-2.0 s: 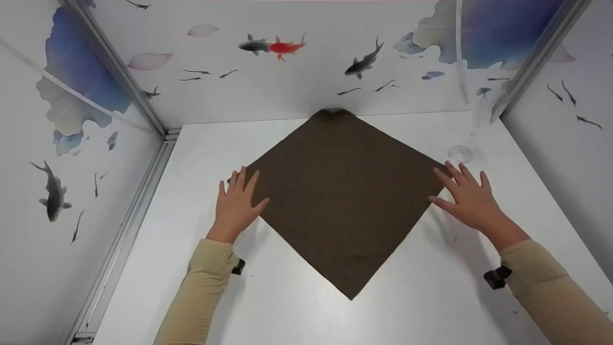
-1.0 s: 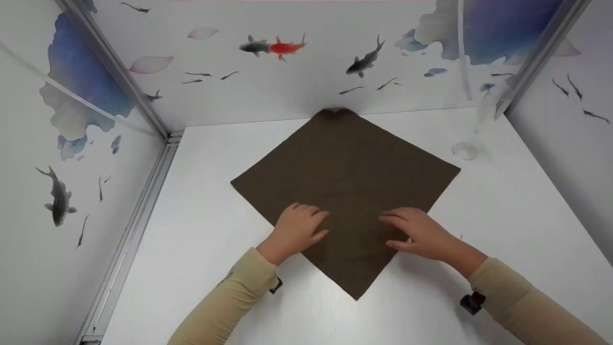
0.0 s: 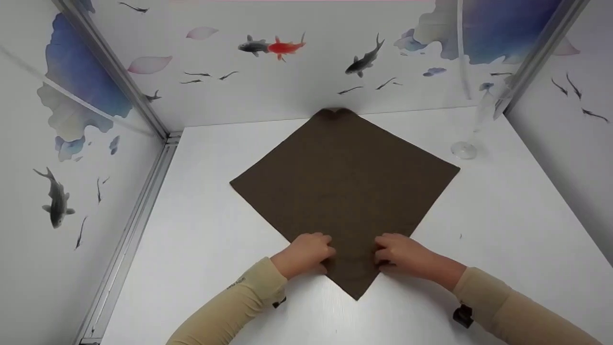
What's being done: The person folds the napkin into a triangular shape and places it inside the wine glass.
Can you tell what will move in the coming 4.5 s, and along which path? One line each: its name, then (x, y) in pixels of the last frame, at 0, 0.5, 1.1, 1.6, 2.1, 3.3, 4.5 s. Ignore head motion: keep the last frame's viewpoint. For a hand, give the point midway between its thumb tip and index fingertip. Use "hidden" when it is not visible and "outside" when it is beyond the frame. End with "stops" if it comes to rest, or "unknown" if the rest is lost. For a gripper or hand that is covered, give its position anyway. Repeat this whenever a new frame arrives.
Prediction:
brown cloth napkin: (345, 192) (345, 193) (343, 192) (342, 191) (343, 187) (344, 187) (345, 179)
left hand: (330, 265) (331, 267) (329, 264) (329, 257) (331, 248) (336, 238) (332, 196)
right hand: (382, 267) (381, 264) (382, 257) (381, 249) (381, 237) (390, 228) (386, 190)

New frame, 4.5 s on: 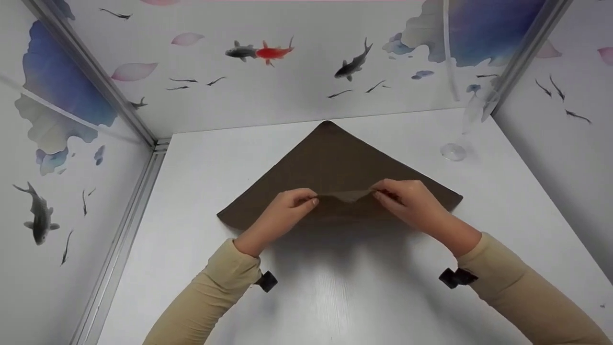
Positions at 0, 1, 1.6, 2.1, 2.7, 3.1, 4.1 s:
left hand: (324, 205) (318, 181) (293, 200) (270, 212) (262, 215) (260, 207) (259, 194)
right hand: (378, 197) (358, 166) (352, 155) (352, 152) (347, 148) (344, 145) (339, 142)

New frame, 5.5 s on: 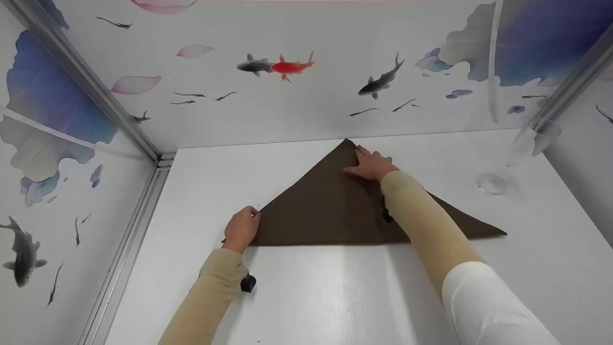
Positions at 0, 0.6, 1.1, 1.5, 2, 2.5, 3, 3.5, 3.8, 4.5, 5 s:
left hand: (265, 217) (263, 215) (263, 216) (262, 210) (277, 213) (301, 225) (326, 239) (339, 250) (332, 252) (312, 253) (307, 246)
right hand: (355, 160) (355, 160) (361, 165) (371, 175) (377, 190) unknown

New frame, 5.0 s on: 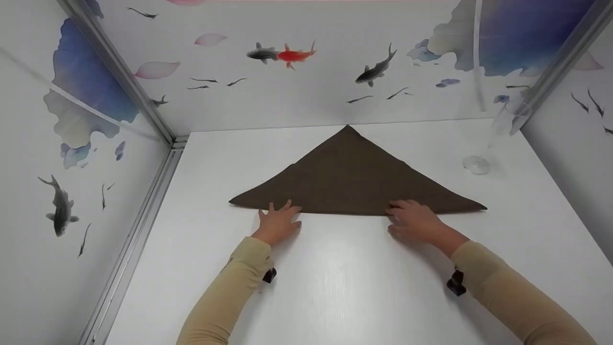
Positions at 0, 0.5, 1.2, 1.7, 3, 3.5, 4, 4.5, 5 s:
brown cloth napkin: (350, 181) (351, 179) (351, 179) (349, 178) (349, 172) (347, 169) stops
left hand: (305, 216) (303, 207) (306, 195) (309, 190) (300, 180) (299, 177) (301, 180) (302, 178) (298, 172)
right hand: (392, 220) (395, 209) (388, 205) (384, 206) (363, 202) (354, 197) (351, 195) (347, 195) (354, 198)

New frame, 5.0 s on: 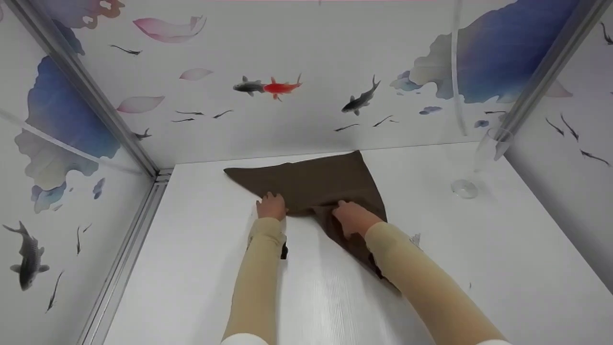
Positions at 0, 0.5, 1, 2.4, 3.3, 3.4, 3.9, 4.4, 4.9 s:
brown cloth napkin: (335, 195) (335, 194) (335, 196) (334, 202) (335, 204) (335, 204) (336, 207) stops
left hand: (289, 203) (290, 204) (318, 205) (363, 255) (359, 260) (358, 261) (351, 265) (346, 266) (338, 264)
right hand: (347, 227) (340, 229) (337, 227) (344, 215) (359, 205) (360, 205) (369, 204) (371, 208) (372, 210)

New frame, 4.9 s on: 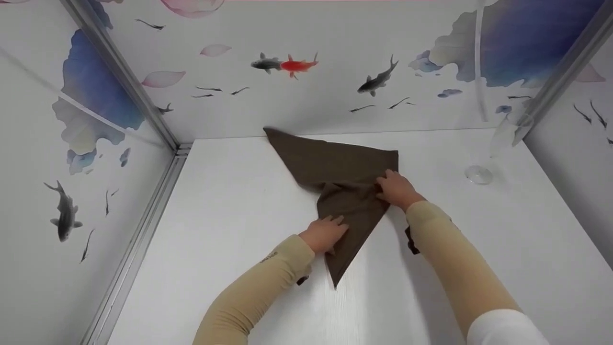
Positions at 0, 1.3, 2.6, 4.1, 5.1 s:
left hand: (344, 240) (327, 232) (317, 230) (312, 223) (314, 216)
right hand: (382, 191) (389, 202) (389, 213) (382, 228) (393, 222)

